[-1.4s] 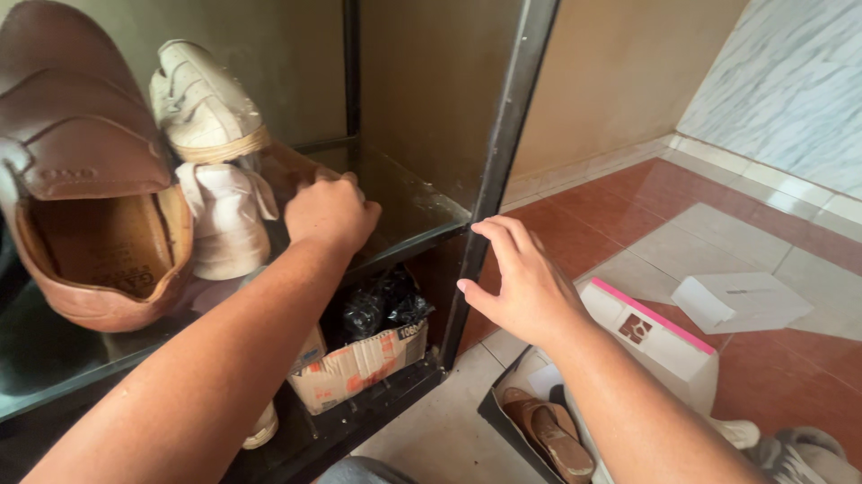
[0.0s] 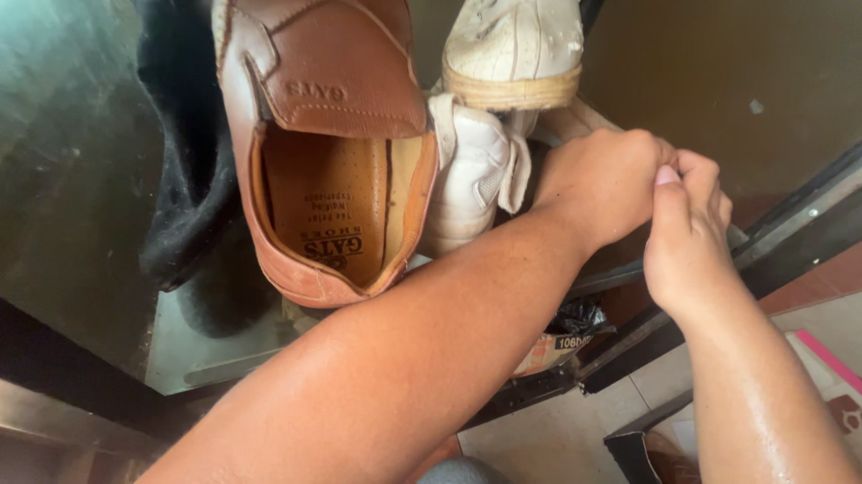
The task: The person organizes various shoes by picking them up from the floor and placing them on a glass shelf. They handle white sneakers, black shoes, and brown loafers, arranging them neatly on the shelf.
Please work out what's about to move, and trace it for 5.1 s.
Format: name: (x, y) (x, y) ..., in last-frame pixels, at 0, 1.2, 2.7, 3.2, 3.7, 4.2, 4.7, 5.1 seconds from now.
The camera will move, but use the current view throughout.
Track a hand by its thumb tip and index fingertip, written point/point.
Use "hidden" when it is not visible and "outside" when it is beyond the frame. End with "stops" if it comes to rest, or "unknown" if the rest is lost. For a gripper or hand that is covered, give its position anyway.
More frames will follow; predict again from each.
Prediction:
beige knit slip-on shoe: (586, 128) (675, 147) (765, 137) (826, 202) outside outside outside outside
left hand: (667, 180)/(672, 176) (703, 123)/(675, 178) (788, 178)/(768, 196) (806, 164)/(783, 161) outside outside outside outside
right hand: (669, 176)/(671, 159) (715, 186)/(751, 148) (829, 239)/outside outside outside outside outside outside

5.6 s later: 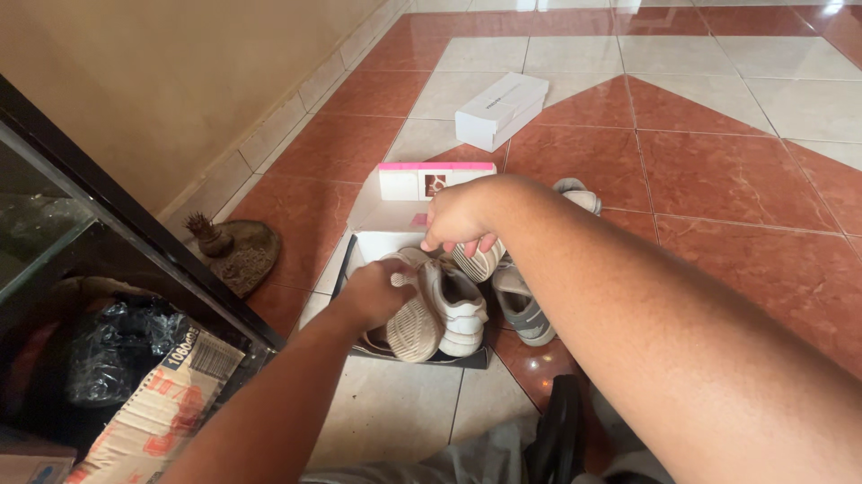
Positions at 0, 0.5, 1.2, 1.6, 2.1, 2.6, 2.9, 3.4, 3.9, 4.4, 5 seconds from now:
white strapped mule with tan sole: outside outside outside outside outside outside outside outside (63, 226) (226, 207) (435, 190)
left hand: (412, 290)/(411, 273) (313, 214)/(314, 197) outside outside outside outside outside outside outside (98, 288)/(48, 214) (405, 219)/(370, 178)
right hand: (427, 248)/(434, 236) (332, 187)/(340, 162) (26, 246)/(28, 195) outside outside outside outside outside (14, 292)/outside (319, 198)/(260, 171) (492, 215)/(475, 183)

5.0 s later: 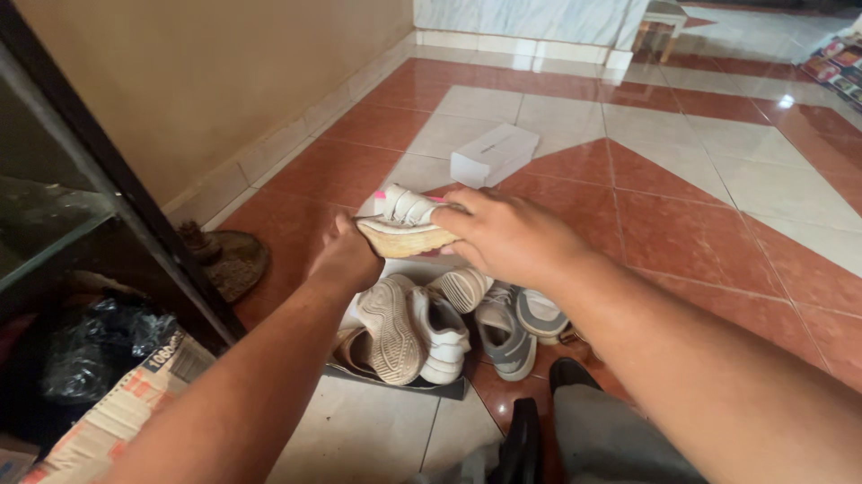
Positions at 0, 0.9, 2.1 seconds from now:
white strapped mule with tan sole: (407, 225) (438, 269) hidden
left hand: (377, 249)/(348, 209) (447, 299)/(436, 248) outside
right hand: (453, 252)/(440, 223) (468, 291)/(451, 281) (116, 311)/(93, 228)

